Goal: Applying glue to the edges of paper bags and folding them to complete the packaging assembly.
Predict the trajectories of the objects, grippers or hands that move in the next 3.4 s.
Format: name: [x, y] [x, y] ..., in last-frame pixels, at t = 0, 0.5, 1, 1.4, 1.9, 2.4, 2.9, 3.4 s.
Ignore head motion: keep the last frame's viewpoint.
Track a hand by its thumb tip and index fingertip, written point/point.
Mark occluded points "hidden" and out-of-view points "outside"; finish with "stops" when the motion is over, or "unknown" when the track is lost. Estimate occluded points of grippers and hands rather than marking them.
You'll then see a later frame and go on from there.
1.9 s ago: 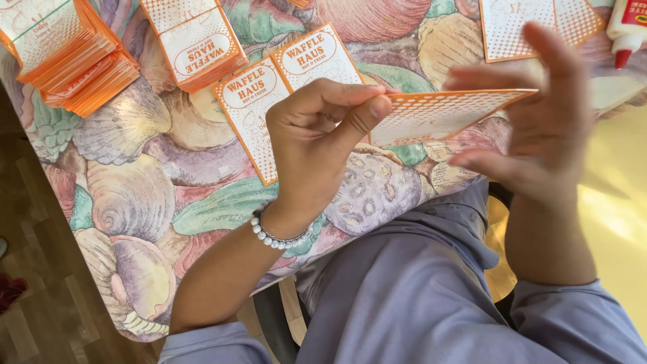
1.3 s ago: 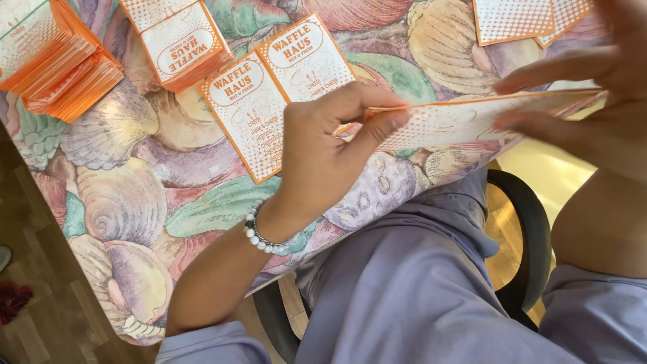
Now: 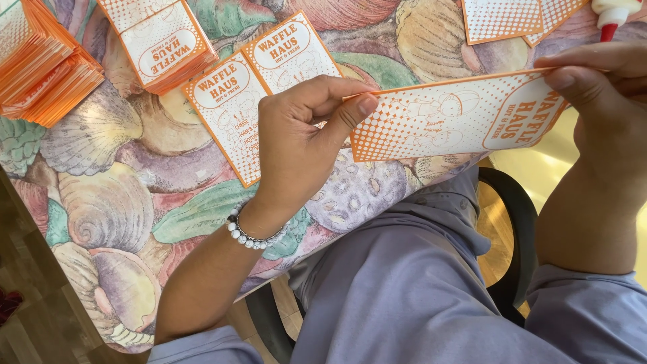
orange and white Waffle Haus paper bag: [460, 116] [459, 116] [427, 133] [426, 130] [441, 124] [438, 125] [462, 136] [535, 10]
small stack of Waffle Haus paper bags: [512, 17] [512, 17] [512, 17] [512, 17] [512, 17] [512, 17] [512, 17] [488, 18]
left hand: [372, 98]/[374, 94] [380, 104]/[378, 103] [395, 179]/[393, 138] [398, 180]/[392, 140] [398, 177]/[392, 143] [395, 174]/[390, 142] [438, 197]/[431, 155] [457, 44]/[473, 33]
right hand: [554, 67]/[553, 56] [533, 55]/[553, 30] [447, 102]/[423, 91] [456, 104]/[420, 99] [511, 64]/[468, 65] [473, 100]/[428, 94] [479, 174]/[527, 123] [561, 9]/outside

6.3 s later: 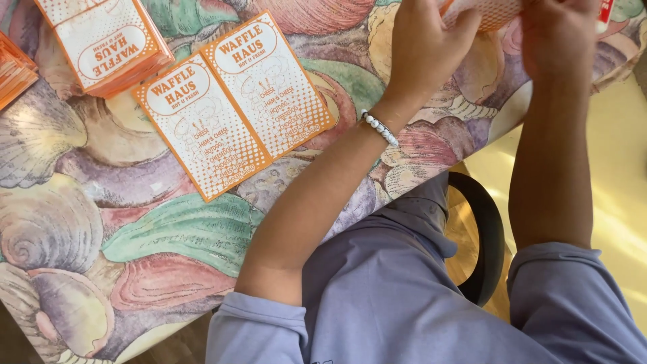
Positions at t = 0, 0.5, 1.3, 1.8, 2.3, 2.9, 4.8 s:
orange and white Waffle Haus paper bag: [490, 12] [490, 22] [417, 39] stops
orange and white Waffle Haus paper bag: [267, 86] [267, 86] [249, 89] [243, 93] [278, 48] [263, 93] [335, 79]
white glue bottle with red tip: [605, 12] hidden hidden hidden hidden hidden [489, 97]
small stack of Waffle Haus paper bags: [490, 18] [491, 35] hidden hidden hidden hidden hidden
left hand: [472, 10]/outside [453, 27]/[441, 4] [253, 177]/[253, 145] [250, 180]/[250, 146] [252, 181]/[241, 141] [293, 110]/[284, 121] [347, 130]/[365, 97]
right hand: outside [506, 1]/[542, 0] [302, 122]/[323, 117] [299, 122]/[302, 89] [339, 63]/[347, 38] [340, 113]/[352, 111] [477, 94]/[499, 88]

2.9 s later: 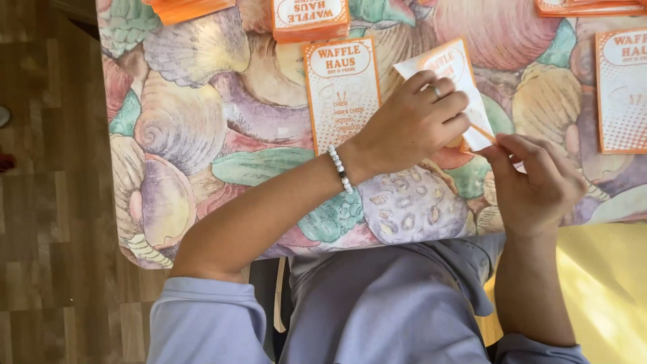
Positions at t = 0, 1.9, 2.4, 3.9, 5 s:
orange and white Waffle Haus paper bag: [450, 91] [491, 107] [495, 101] [490, 106] [494, 109]
white glue bottle with red tip: hidden [619, 181] [522, 175] [529, 183] [572, 176]
left hand: [465, 115]/[448, 121] [472, 154]/[500, 134] [431, 166]/[486, 155] [424, 164]/[481, 156] [423, 159]/[482, 154]
right hand: [485, 136]/[501, 139] [598, 173]/[624, 177] [487, 175]/[528, 183] [505, 171]/[563, 193] [550, 158]/[593, 173]

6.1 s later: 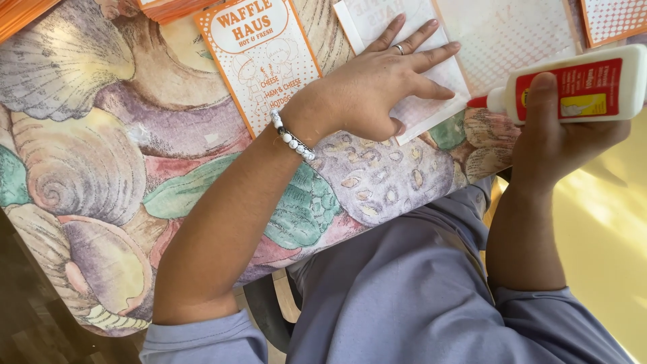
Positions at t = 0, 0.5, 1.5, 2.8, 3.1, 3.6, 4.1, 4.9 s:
orange and white Waffle Haus paper bag: [450, 38] [451, 41] [432, 59] [450, 74] [449, 75] [450, 72] [444, 69] [439, 67]
white glue bottle with red tip: [568, 89] [564, 94] outside [519, 153] [511, 165] [524, 158] [541, 149] [523, 162]
left hand: [389, 127]/[453, 98] [388, 127]/[454, 97] outside [402, 67]/[404, 44] [398, 66]/[402, 36] [418, 132]/[468, 104] [432, 155]/[457, 101] [430, 153]/[459, 100]
right hand: [542, 81]/[605, 92] [533, 86]/[592, 100] outside [491, 142]/[534, 146] [483, 157]/[557, 165] [497, 148]/[561, 153] [516, 136]/[577, 137] [505, 147]/[562, 151]

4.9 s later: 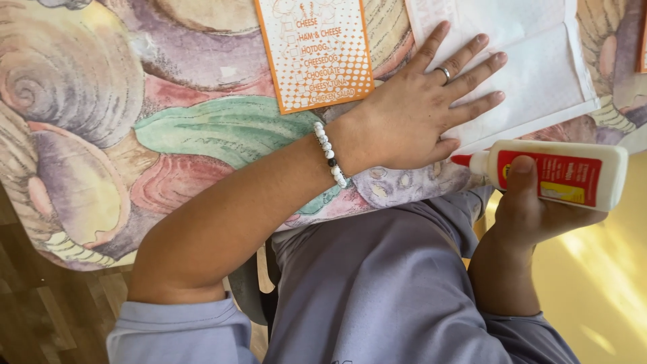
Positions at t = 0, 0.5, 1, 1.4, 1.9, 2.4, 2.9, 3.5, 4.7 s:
orange and white Waffle Haus paper bag: [497, 53] [518, 63] [539, 74] [556, 82] [491, 46] [488, 44] stops
white glue bottle with red tip: [551, 174] [585, 175] [612, 176] [629, 176] [601, 186] [618, 170] outside outside outside
left hand: [460, 144]/[506, 94] [563, 185]/[560, 201] [586, 257]/[582, 252] [506, 153]/[554, 126] [452, 144]/[494, 99] stops

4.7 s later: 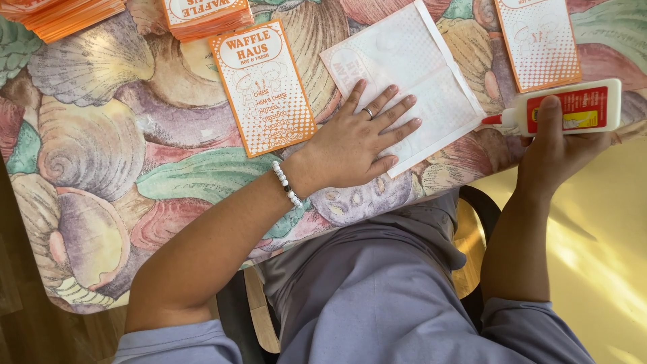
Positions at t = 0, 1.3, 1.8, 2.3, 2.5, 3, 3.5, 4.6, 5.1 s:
orange and white Waffle Haus paper bag: [402, 87] [407, 97] [410, 103] [421, 107] [418, 129] [433, 136] [428, 136] [432, 132] [530, 80]
white glue bottle with red tip: [564, 109] [641, 47] stops
left hand: [399, 159]/[420, 122] [387, 153]/[406, 145] [382, 150]/[410, 150] [383, 153]/[408, 151] [392, 169]/[389, 169] [400, 154]/[416, 125] [393, 155]/[405, 124] [416, 109]/[421, 83] [488, 94]/[476, 80]

